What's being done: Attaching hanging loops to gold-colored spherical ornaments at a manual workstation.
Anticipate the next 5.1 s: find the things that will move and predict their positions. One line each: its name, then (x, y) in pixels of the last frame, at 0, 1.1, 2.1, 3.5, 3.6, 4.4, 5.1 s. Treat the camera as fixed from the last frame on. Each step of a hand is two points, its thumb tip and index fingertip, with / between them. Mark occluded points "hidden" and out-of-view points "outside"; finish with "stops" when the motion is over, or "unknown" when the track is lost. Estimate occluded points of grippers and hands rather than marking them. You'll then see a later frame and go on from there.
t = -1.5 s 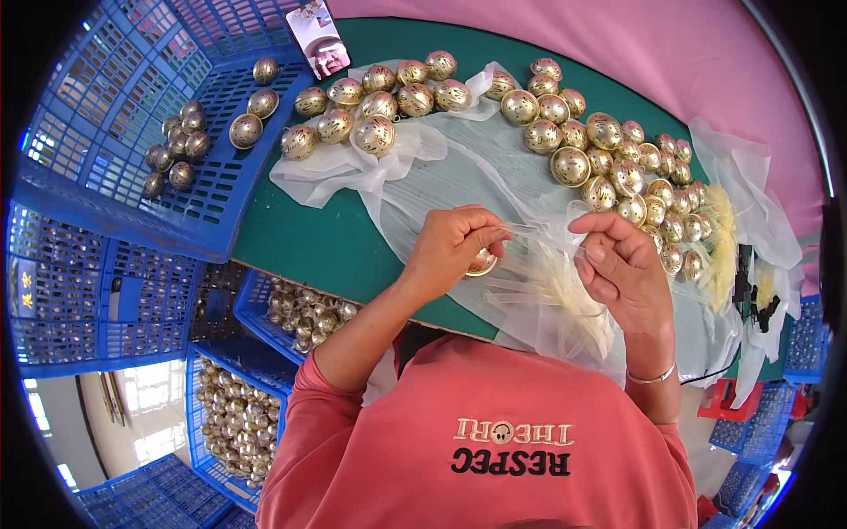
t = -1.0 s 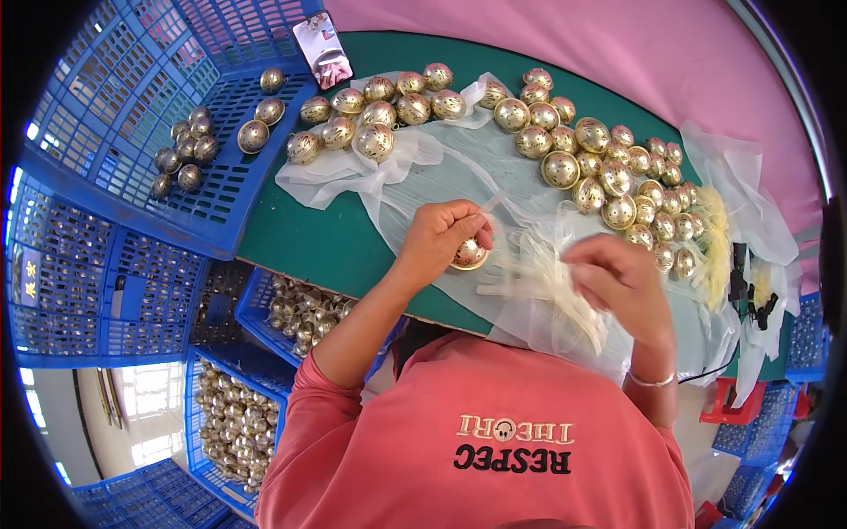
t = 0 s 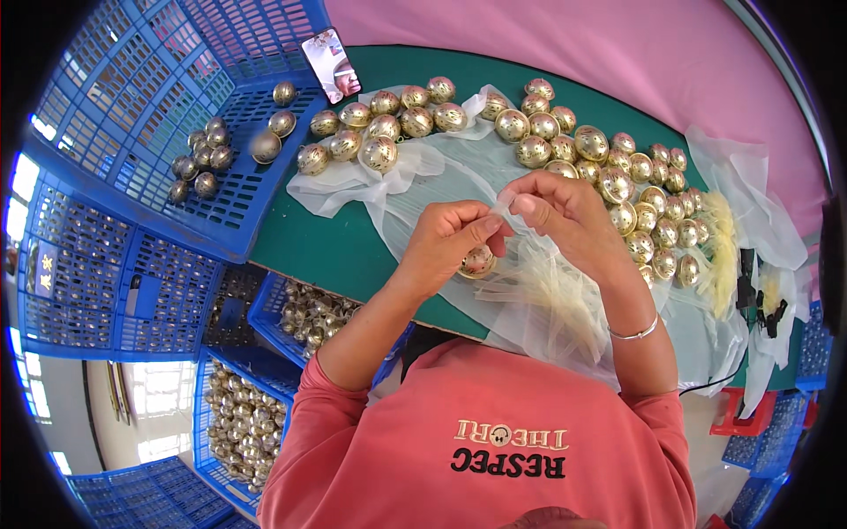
gold perforated ball ornament: (476, 261) (518, 280) (482, 267) (494, 264) (497, 264) (503, 288) (503, 288)
sheer cream ribbon: (502, 208) (536, 239) (483, 234) (488, 235) (491, 236) (500, 257) (503, 263)
left hand: (499, 221)/(507, 234) (527, 248)/(539, 232) (480, 255)/(475, 248) (486, 244)/(486, 233) (488, 244)/(488, 235) (500, 259)/(502, 256) (501, 260)/(502, 258)
right hand: (513, 202)/(509, 204) (550, 231)/(564, 223) (499, 228)/(506, 227) (502, 241)/(509, 244) (505, 242)/(512, 244) (515, 259)/(512, 251) (511, 264)/(517, 263)

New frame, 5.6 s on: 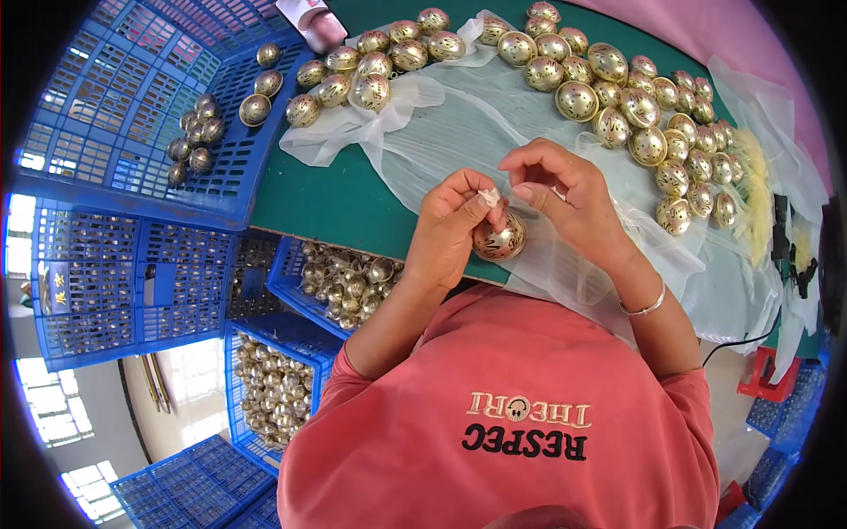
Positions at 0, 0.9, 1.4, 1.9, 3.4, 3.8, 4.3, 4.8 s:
gold perforated ball ornament: (499, 238) (498, 231) (509, 219) (515, 204) hidden hidden hidden hidden
gold perforated ball ornament: (446, 46) (446, 46) (446, 46) (446, 46) (446, 46) (446, 46) (458, 68) (471, 93)
sheer cream ribbon: (488, 198) (506, 198) (544, 176) (546, 167) (361, 268) hidden hidden hidden
sheer cream ribbon: hidden hidden hidden hidden (499, 202) (530, 184) (560, 149) (561, 140)
left hand: (490, 189)/(492, 191) (505, 197)/(497, 184) (543, 188)/(533, 145) (539, 181)/(540, 135) (356, 268)/(358, 260) (537, 205)/(531, 163) (453, 9)/outside (470, 79)/(485, 38)
right hand: (520, 191)/(517, 181) (517, 194)/(516, 198) (564, 151)/(544, 156) (581, 138)/(559, 129) (511, 195)/(516, 189) (543, 171)/(550, 168) (585, 161)/(586, 164) (575, 133)/(576, 140)

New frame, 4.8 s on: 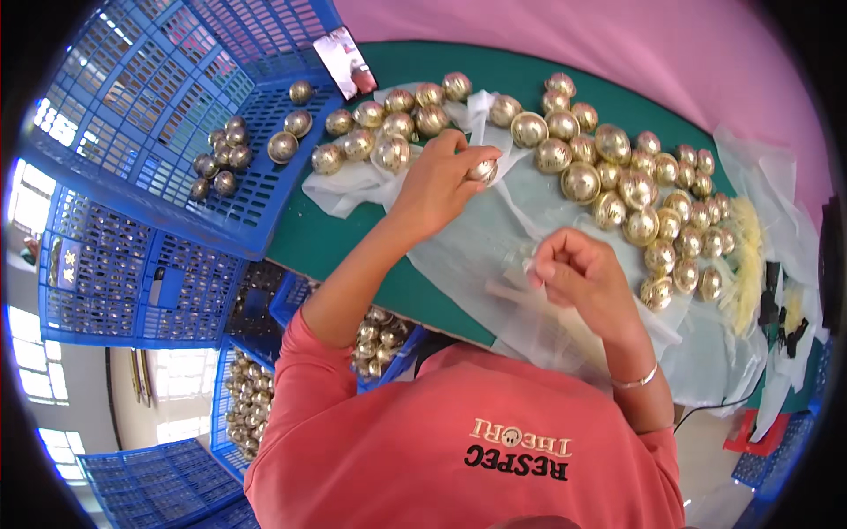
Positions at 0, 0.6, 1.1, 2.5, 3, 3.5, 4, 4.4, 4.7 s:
gold perforated ball ornament: (479, 168) (439, 186) (486, 265) (478, 275) (481, 274) (478, 265) (475, 261) (486, 277) (482, 274)
sheer cream ribbon: (529, 268) (526, 255) (509, 266) (487, 281) (488, 283) (493, 287) (489, 281) stops
left hand: (474, 188)/(491, 153) (458, 214)/(449, 178) (489, 282)/(488, 252) (479, 286)/(477, 268) (470, 282)/(475, 266) (486, 291)/(481, 268) (483, 278)/(493, 268) (485, 285)/(492, 262) (491, 286)/(493, 276)
right hand: (540, 265)/(541, 268) (534, 254)/(535, 257) (519, 268)/(522, 270) (490, 280)/(495, 282) (492, 282)/(496, 283) (492, 289)/(497, 290) (490, 292)/(482, 281) (491, 280)/(486, 284) (494, 283)/(494, 283)

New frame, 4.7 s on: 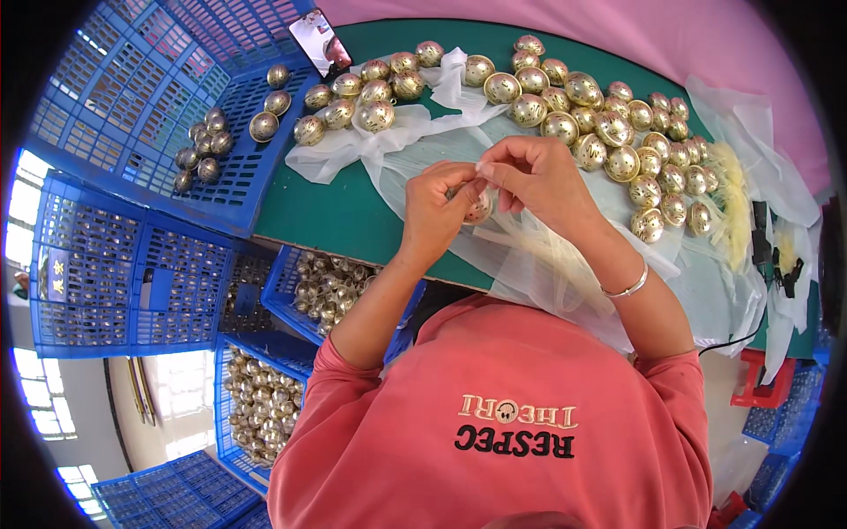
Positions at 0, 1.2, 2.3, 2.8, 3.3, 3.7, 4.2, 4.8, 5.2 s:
gold perforated ball ornament: (474, 205) (501, 207) (500, 214) (503, 215) (491, 196) (479, 178) (549, 171) (502, 174) (502, 192)
sheer cream ribbon: (478, 169) (507, 157) (523, 163) (530, 178) (524, 171) (508, 152) (542, 118) (489, 156) (486, 170)
left hand: (484, 184)/(484, 176) (507, 153)/(509, 165) (512, 175)/(523, 178) (523, 183)/(531, 190) (511, 175)/(514, 191) (490, 162)/(500, 158) (503, 154)/(505, 149) (491, 170)/(486, 155) (487, 173)/(486, 168)
right hand: (485, 169)/(486, 174) (530, 137)/(525, 142) (530, 172)/(522, 149) (536, 167)/(539, 169) (531, 177)/(537, 163) (533, 146)/(544, 137) (543, 123)/(555, 114) (505, 160)/(514, 156) (503, 168)/(501, 163)

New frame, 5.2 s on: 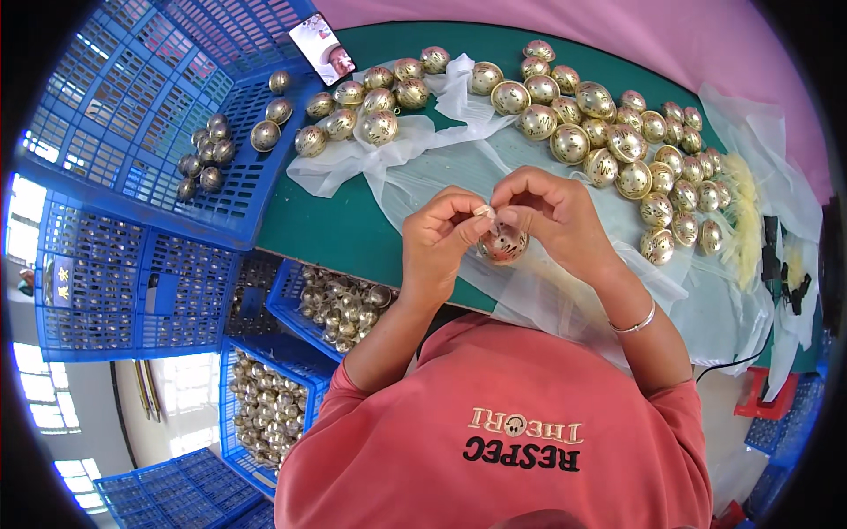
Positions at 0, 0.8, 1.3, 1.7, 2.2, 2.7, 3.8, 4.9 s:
gold perforated ball ornament: (503, 239) (490, 232) (489, 229) (484, 222) (457, 250) (399, 319) hidden hidden
gold perforated ball ornament: (434, 60) (434, 60) (434, 60) (434, 60) (434, 60) (434, 60) (435, 53) (487, 218)
sheer cream ribbon: (486, 214) (483, 195) (503, 192) (525, 178) (506, 204) (435, 267) hidden hidden
sheer cream ribbon: hidden hidden hidden hidden hidden hidden (509, 159) (507, 224)
left hand: (487, 218)/(486, 211) (484, 188)/(484, 190) (506, 187)/(496, 178) (520, 195)/(516, 165) (484, 228)/(501, 211) (417, 303)/(427, 300) (423, 49)/(444, 37) (488, 226)/(480, 197)
right hand: (505, 213)/(503, 207) (508, 194)/(512, 181) (518, 183)/(511, 190) (536, 163)/(526, 170) (537, 173)/(526, 165) (511, 201)/(505, 195) (518, 163)/(525, 156) (516, 226)/(520, 230)

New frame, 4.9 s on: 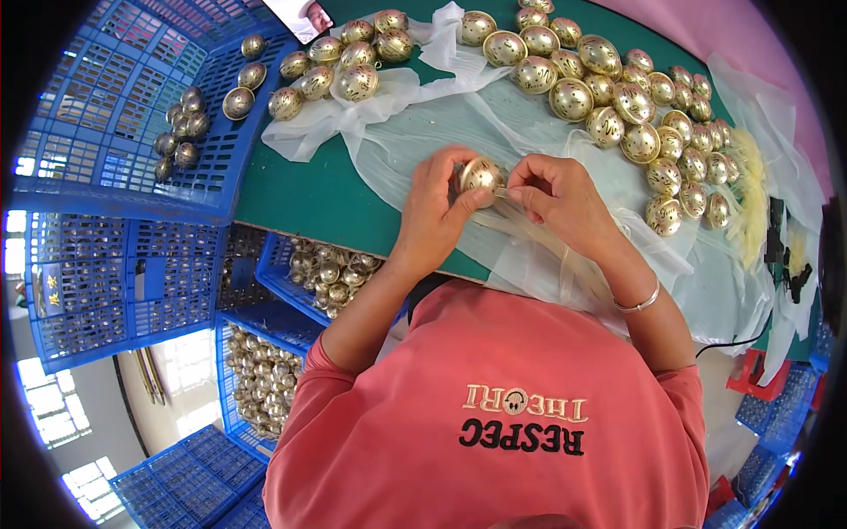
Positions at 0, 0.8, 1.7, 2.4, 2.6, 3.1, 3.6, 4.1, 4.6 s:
gold perforated ball ornament: (480, 180) (469, 164) (471, 172) (475, 167) (475, 174) (472, 180) (471, 170) (475, 196) (483, 198)
sheer cream ribbon: (504, 190) (490, 167) (487, 174) (493, 180) (493, 181) (499, 168) (475, 159) (472, 165) (492, 166)
left hand: (482, 191)/(472, 158) (468, 189)/(468, 138) (468, 178)/(471, 148) (487, 187)/(481, 154) (483, 181)/(490, 161) (496, 158)/(512, 156) (470, 182)/(471, 134) (475, 181)/(476, 167) (489, 176)/(493, 174)
right hand: (516, 193)/(521, 197) (501, 164)/(504, 165) (495, 174)/(499, 171) (502, 183)/(504, 180) (502, 187)/(506, 183) (494, 186)/(486, 169) (484, 158)/(482, 167) (479, 161)/(477, 172) (503, 141)/(506, 142)

